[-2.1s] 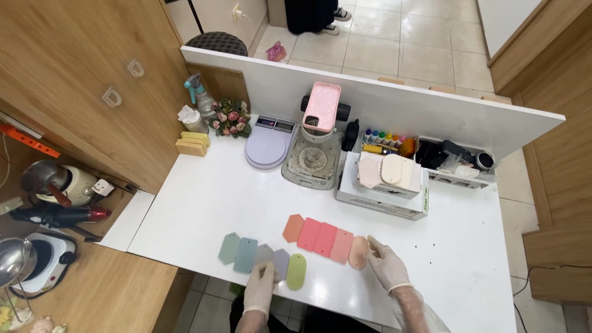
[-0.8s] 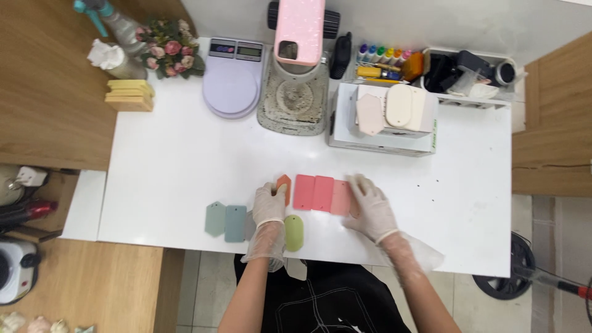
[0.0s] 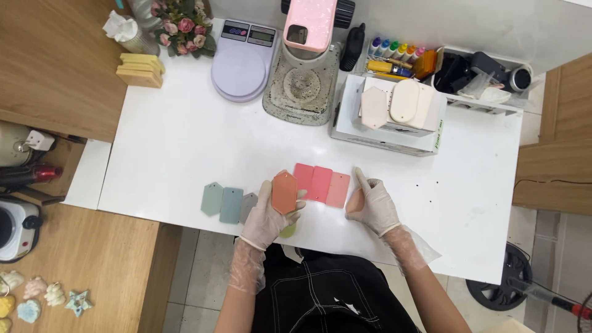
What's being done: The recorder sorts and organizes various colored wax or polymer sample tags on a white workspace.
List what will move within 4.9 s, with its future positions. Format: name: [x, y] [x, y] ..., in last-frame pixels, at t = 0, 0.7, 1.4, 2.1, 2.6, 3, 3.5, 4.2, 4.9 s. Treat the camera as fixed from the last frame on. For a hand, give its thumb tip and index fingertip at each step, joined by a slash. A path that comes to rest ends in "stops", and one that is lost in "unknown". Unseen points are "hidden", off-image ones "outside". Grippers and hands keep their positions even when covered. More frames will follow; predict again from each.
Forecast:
orange hexagonal tag: [284, 192] [329, 210] [330, 217] [300, 218] [298, 215] [297, 215] [316, 229] [291, 225] [274, 220]
peach oval tag: [355, 203] [337, 221] [333, 227] [305, 226] [302, 216] [300, 214] [318, 228] [294, 224] [280, 216]
light salmon rectangular tag: [338, 190] [338, 190] [338, 190] [339, 192] [340, 197] [341, 206] [324, 231] [298, 224] [284, 215]
coral pink rectangular tag: [302, 179] [302, 179] [302, 179] [302, 179] [302, 179] [302, 179] [302, 179] [302, 185] [291, 211]
left hand: [265, 182]/[292, 181] [324, 204]/[342, 203] [334, 227]/[334, 218] [305, 219]/[300, 202] [302, 208]/[292, 190] [304, 209]/[294, 190] [325, 229]/[327, 215] [302, 221]/[292, 198] [277, 209]/[285, 191]
right hand: [349, 216]/[358, 168] [342, 207]/[339, 190] [353, 197]/[348, 182] [335, 215]/[346, 161] [339, 222]/[334, 171] [337, 219]/[342, 189] [326, 259]/[325, 192] [300, 205]/[302, 156] [294, 236]/[295, 174]

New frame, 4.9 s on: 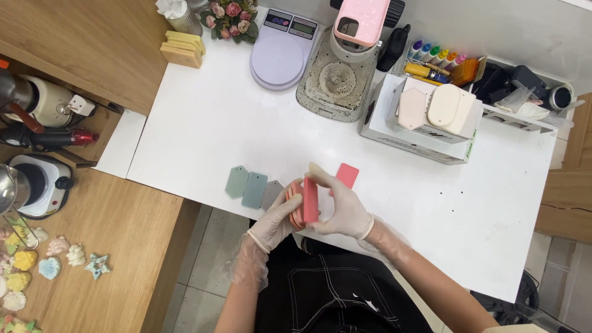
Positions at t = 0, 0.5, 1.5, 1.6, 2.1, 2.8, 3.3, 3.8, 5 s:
orange hexagonal tag: [293, 205] [301, 208] [297, 209] [289, 206] [244, 197] [200, 174] [180, 189] [195, 179] [232, 164]
peach oval tag: [298, 204] [305, 208] [300, 207] [294, 204] [248, 199] [204, 174] [190, 180] [210, 176] [243, 162]
light salmon rectangular tag: [302, 203] [309, 207] [305, 205] [297, 202] [251, 202] [208, 175] [197, 175] [217, 176] [246, 162]
coral pink rectangular tag: [310, 200] [314, 207] [309, 204] [302, 202] [252, 205] [210, 176] [201, 173] [221, 177] [250, 162]
coral pink rectangular tag: [346, 177] [347, 179] [317, 204] [308, 202] [254, 207] [212, 177] [202, 174] [224, 177] [251, 162]
left hand: [297, 195]/[304, 181] [322, 206]/[310, 175] [310, 198]/[318, 183] [302, 196]/[313, 183] [252, 214]/[270, 180] [208, 173]/[226, 156] [184, 144]/[220, 151] [206, 150]/[237, 157] [236, 130]/[268, 137]
right hand: [310, 224]/[317, 164] [332, 200]/[343, 154] [319, 235]/[328, 163] [310, 233]/[318, 162] [257, 234]/[253, 162] [194, 218]/[219, 134] [189, 206]/[210, 135] [210, 215]/[228, 135] [222, 192]/[244, 126]

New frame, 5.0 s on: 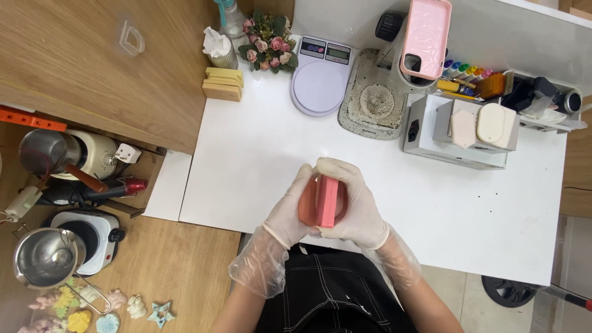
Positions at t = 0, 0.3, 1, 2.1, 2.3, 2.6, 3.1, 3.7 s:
peach oval tag: [319, 201] [328, 198] [319, 186] [323, 188] [306, 200] [295, 209] [269, 193] [234, 122]
light salmon rectangular tag: [322, 201] [337, 209] [338, 187] [299, 190] [296, 194] [290, 201] [267, 188] [235, 119]
coral pink rectangular tag: [327, 201] [299, 200] [286, 191] [284, 191] [291, 193] [283, 199] [265, 185] [236, 115]
coral pink rectangular tag: [330, 202] [310, 201] [298, 191] [280, 191] [286, 192] [277, 197] [263, 181] [237, 111]
left hand: [303, 167]/[328, 168] [297, 180]/[326, 166] [301, 177]/[320, 164] [293, 174]/[318, 162] [299, 188]/[322, 179] [300, 206]/[312, 205] [266, 172]/[282, 186] [235, 122]/[243, 136]
right hand: [312, 237]/[322, 167] [316, 253]/[318, 153] [326, 225]/[339, 144] [320, 220]/[319, 142] [305, 233]/[293, 152] [297, 229]/[286, 156] [271, 204]/[268, 173] [235, 123]/[235, 102]

